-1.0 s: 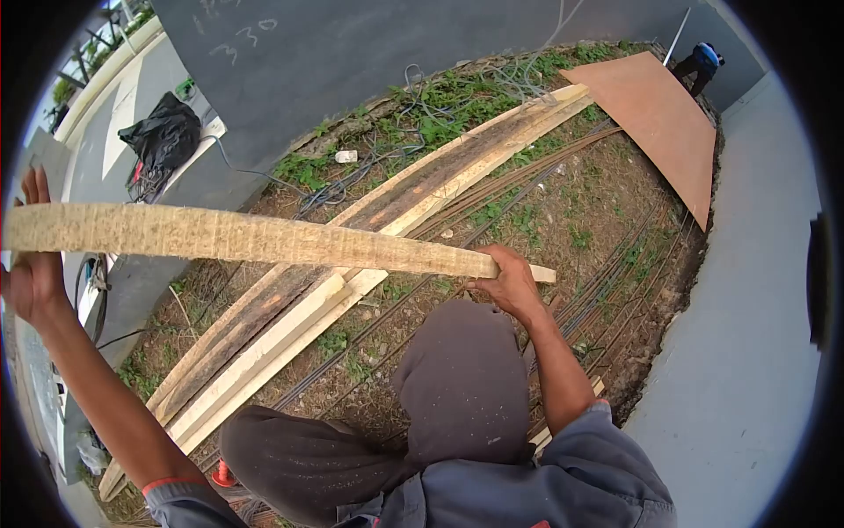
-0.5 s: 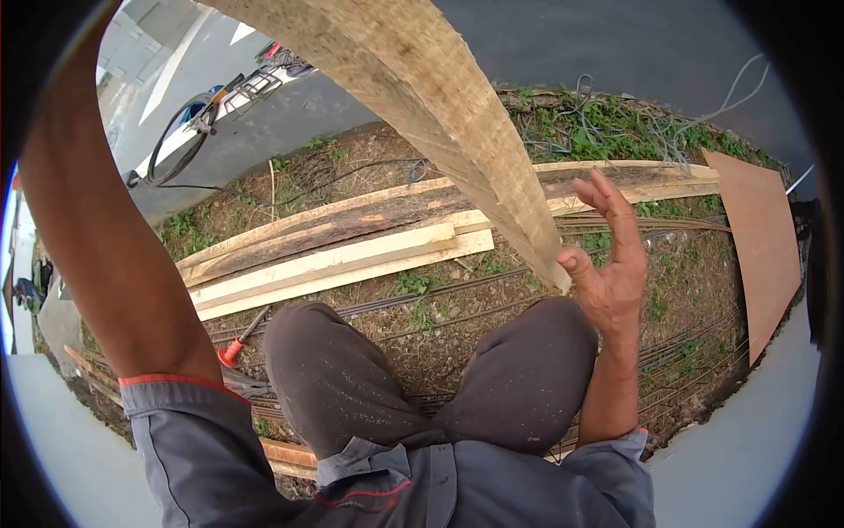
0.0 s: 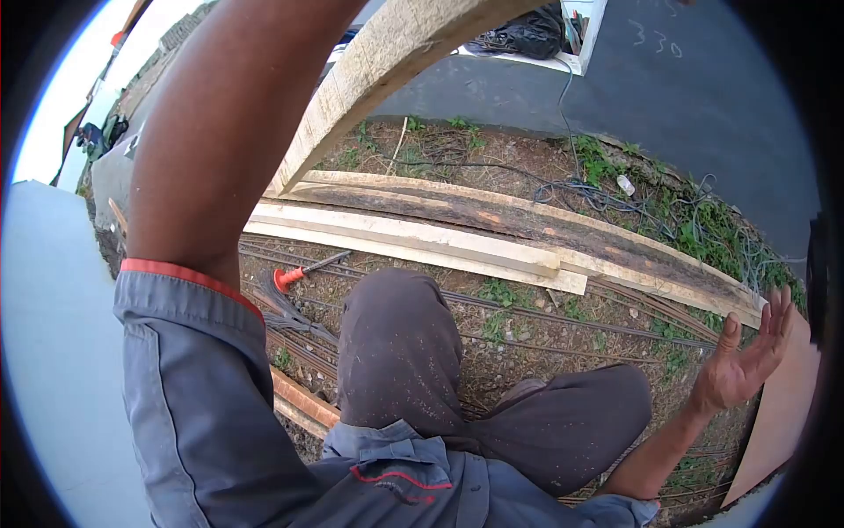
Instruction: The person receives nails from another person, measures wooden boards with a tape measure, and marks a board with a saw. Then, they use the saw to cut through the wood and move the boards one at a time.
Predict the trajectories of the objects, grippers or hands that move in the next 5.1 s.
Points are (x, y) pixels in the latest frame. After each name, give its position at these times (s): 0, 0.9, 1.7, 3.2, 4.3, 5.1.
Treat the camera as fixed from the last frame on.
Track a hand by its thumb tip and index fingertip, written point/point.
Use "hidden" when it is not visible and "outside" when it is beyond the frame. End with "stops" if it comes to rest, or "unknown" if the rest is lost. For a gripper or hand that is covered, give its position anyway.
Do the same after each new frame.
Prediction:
pale wooden board with a jagged end: (514, 199) (401, 237) (425, 243) (413, 201) (457, 214) (412, 216)
pale square-cut wooden board: (396, 252) (396, 252) (396, 252) (399, 255) (406, 279) (389, 272)

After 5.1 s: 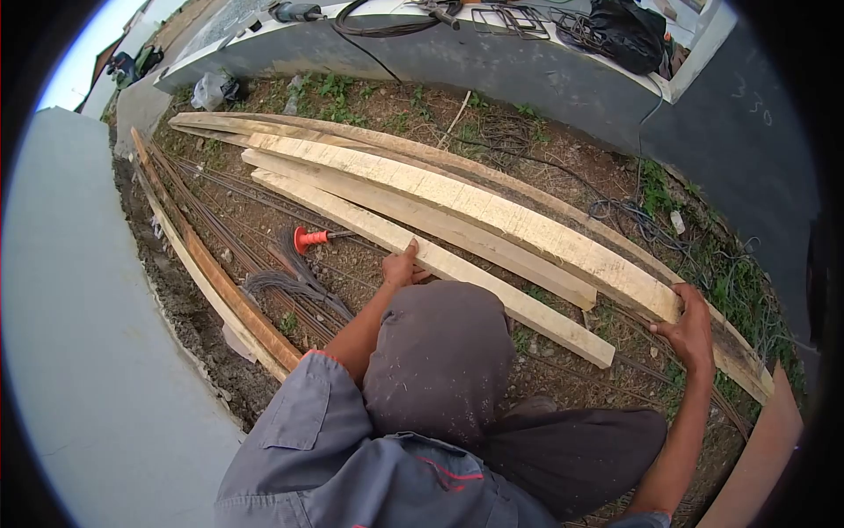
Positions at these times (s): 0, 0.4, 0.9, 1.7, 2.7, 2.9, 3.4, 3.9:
pale wooden board with a jagged end: (468, 205) (470, 202) (468, 203) (464, 203) (465, 203) (454, 202) (469, 230) (501, 250)
chisel with a red handle: (318, 238) (314, 238) (351, 379) (351, 379) (351, 379) (351, 379) hidden hidden
left hand: (413, 239)/(412, 252) (336, 238)/(331, 227) (325, 279)/(319, 272) (395, 263)/(413, 245) (429, 211)/(448, 179) (435, 214)/(457, 184) (437, 234)/(461, 199) (442, 228)/(464, 192)
right hand: (657, 333)/(674, 293) (659, 330)/(675, 291) (661, 330)/(678, 291) (661, 335)/(680, 293) (646, 327)/(664, 293) (649, 339)/(666, 302) (684, 320)/(704, 296) (623, 448)/(635, 444)

